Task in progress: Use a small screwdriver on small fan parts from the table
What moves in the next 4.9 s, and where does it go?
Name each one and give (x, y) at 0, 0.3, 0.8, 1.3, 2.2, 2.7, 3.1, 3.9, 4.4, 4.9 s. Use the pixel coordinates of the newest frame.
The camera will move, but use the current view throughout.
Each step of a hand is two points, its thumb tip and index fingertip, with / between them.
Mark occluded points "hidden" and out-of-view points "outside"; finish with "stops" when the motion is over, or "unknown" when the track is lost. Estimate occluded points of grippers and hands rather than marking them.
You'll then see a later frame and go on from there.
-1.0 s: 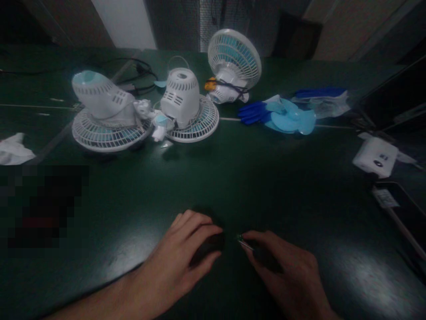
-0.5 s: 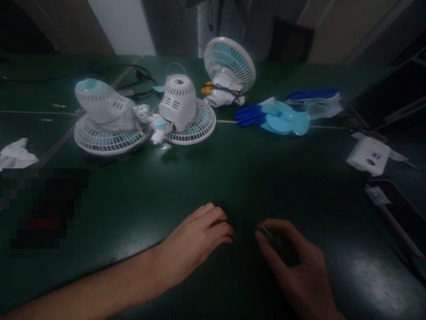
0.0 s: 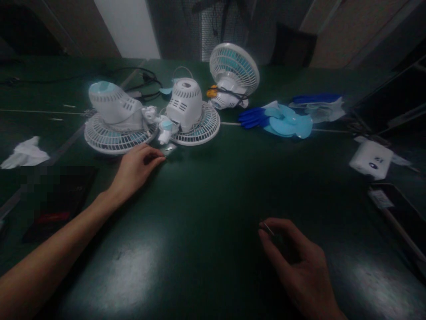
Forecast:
small screwdriver: (276, 236) (275, 236) (274, 236) (268, 234) (245, 246) (249, 241) (248, 241) (244, 252) (252, 247) (241, 249)
small black plastic fan part: (158, 178) (146, 163) (146, 164) (162, 174) (214, 244) (171, 174) (149, 162) (219, 249) (168, 174) (203, 230)
left hand: (163, 160)/(162, 157) (144, 162)/(141, 159) (146, 165)/(141, 164) (164, 179)/(161, 170) (217, 247)/(220, 241) (170, 181)/(173, 174) (149, 166)/(148, 162) (218, 252)/(224, 246) (170, 180)/(170, 173) (204, 230)/(207, 224)
right hand: (261, 234)/(261, 229) (262, 235)/(261, 230) (261, 234)/(260, 229) (257, 237)/(257, 229) (246, 253)/(240, 247) (250, 247)/(245, 240) (249, 250)/(244, 241) (248, 259)/(240, 251) (254, 254)/(247, 244) (245, 255)/(237, 247)

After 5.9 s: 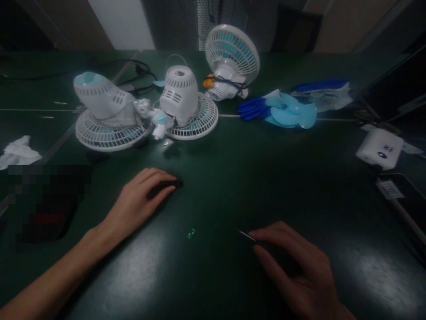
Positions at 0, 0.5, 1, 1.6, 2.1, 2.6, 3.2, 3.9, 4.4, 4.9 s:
small black plastic fan part: (174, 184) hidden hidden (128, 173) (132, 181) (132, 181) (132, 181) (132, 180) (133, 175) (134, 175)
left hand: (175, 192)/(178, 182) (186, 207)/(192, 200) (126, 149)/(131, 146) (122, 179)/(122, 173) (91, 169)/(90, 165) (85, 175)/(84, 168) (113, 180)/(116, 171) (124, 183)/(125, 180) (126, 186)/(130, 175) (121, 192)/(131, 173)

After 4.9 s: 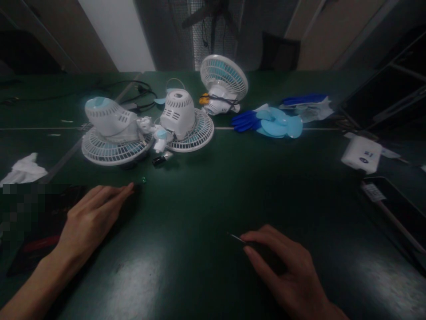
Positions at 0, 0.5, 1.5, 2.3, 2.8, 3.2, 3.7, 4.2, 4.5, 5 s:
small screwdriver: (248, 244) (241, 253) (234, 256) (247, 249) stops
small black plastic fan part: (135, 188) (213, 244) (211, 249) (208, 245) (121, 182) hidden hidden hidden hidden (132, 176)
left hand: (123, 204)/(133, 186) (208, 251)/(219, 244) (211, 254)/(216, 250) (197, 247)/(208, 241) (115, 189)/(118, 182) (124, 176)/(126, 166) (123, 171)/(124, 168) (132, 181)/(141, 173) (139, 183)/(146, 181) (119, 183)/(123, 176)
right hand: (249, 250)/(243, 243) (245, 260)/(236, 252) (239, 261)/(228, 254) (250, 255)/(241, 247) stops

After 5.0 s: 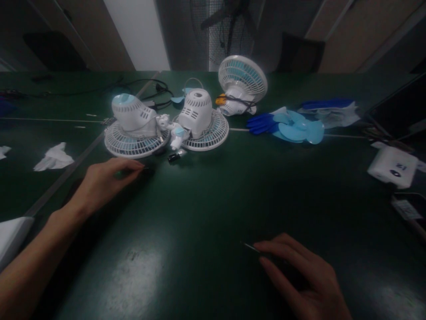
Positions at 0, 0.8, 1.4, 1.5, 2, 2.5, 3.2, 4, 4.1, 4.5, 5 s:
small screwdriver: (262, 252) (261, 253) (261, 253) (261, 253) (261, 254) (260, 253) (252, 261) (259, 257) stops
small black plastic fan part: (148, 170) (148, 170) (148, 170) (148, 170) (148, 170) (147, 171) (221, 244) (231, 255) (227, 249) (160, 171) (152, 167)
left hand: (139, 176)/(141, 169) (127, 159)/(131, 150) (118, 173)/(118, 171) (117, 174)/(116, 173) (130, 174)/(131, 167) (140, 174)/(142, 168) (220, 252)/(224, 245) (222, 262)/(235, 257) (217, 251)/(230, 245) (160, 175)/(162, 169) (149, 168)/(145, 158)
right hand: (264, 260)/(257, 250) (264, 260)/(257, 249) (264, 262)/(257, 250) (264, 261)/(257, 249) (265, 262)/(257, 250) (264, 261)/(256, 251) (256, 267)/(249, 261) (264, 266)/(258, 258) (263, 266)/(258, 259) (264, 265)/(258, 256) (264, 263)/(258, 253)

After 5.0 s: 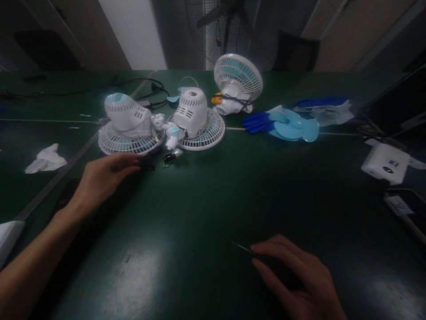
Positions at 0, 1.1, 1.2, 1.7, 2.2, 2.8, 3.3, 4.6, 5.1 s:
small screwdriver: (254, 253) (253, 252) (252, 253) (245, 264) (250, 261) (251, 257) (248, 255) (256, 258) (256, 256)
small black plastic fan part: (147, 167) (160, 176) (184, 199) (216, 251) (217, 255) (152, 167) (191, 204) (192, 205) (156, 171)
left hand: (144, 168)/(140, 158) (165, 181)/(166, 170) (184, 205)/(190, 193) (219, 261)/(231, 239) (218, 269)/(233, 243) (152, 172)/(150, 166) (189, 210)/(191, 202) (186, 208)/(195, 202) (152, 174)/(155, 165)
right hand: (259, 262)/(253, 252) (257, 261)/(252, 252) (255, 262)/(250, 254) (250, 270)/(241, 263) (253, 268)/(248, 261) (254, 264)/(249, 258) (252, 261)/(246, 256) (260, 263)/(255, 256) (258, 262)/(254, 255)

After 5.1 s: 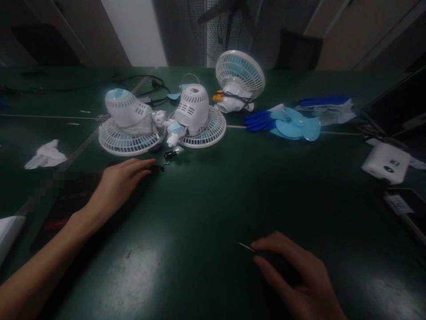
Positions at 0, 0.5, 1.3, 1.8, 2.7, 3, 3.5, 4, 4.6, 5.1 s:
small screwdriver: (256, 252) (256, 251) (255, 250) (255, 249) (255, 249) (254, 249) (255, 250) (252, 250) (249, 259) (246, 265)
small black plastic fan part: (157, 168) (150, 169) (148, 169) (149, 169) (150, 168) (151, 169) (152, 170) (164, 181) (220, 255) (219, 256)
left hand: (153, 171)/(156, 162) (148, 171)/(145, 159) (144, 170)/(145, 159) (148, 173)/(148, 167) (149, 172)/(151, 166) (151, 173)/(151, 168) (150, 169)/(150, 170) (165, 180)/(164, 182) (219, 265)/(232, 253) (217, 264)/(233, 248)
right hand: (259, 259)/(255, 251) (259, 256)/(255, 249) (258, 256)/(255, 248) (258, 258)/(255, 248) (258, 257)/(253, 249) (258, 256)/(254, 248) (258, 256)/(254, 250) (255, 258)/(250, 250) (254, 269)/(248, 258) (252, 272)/(240, 263)

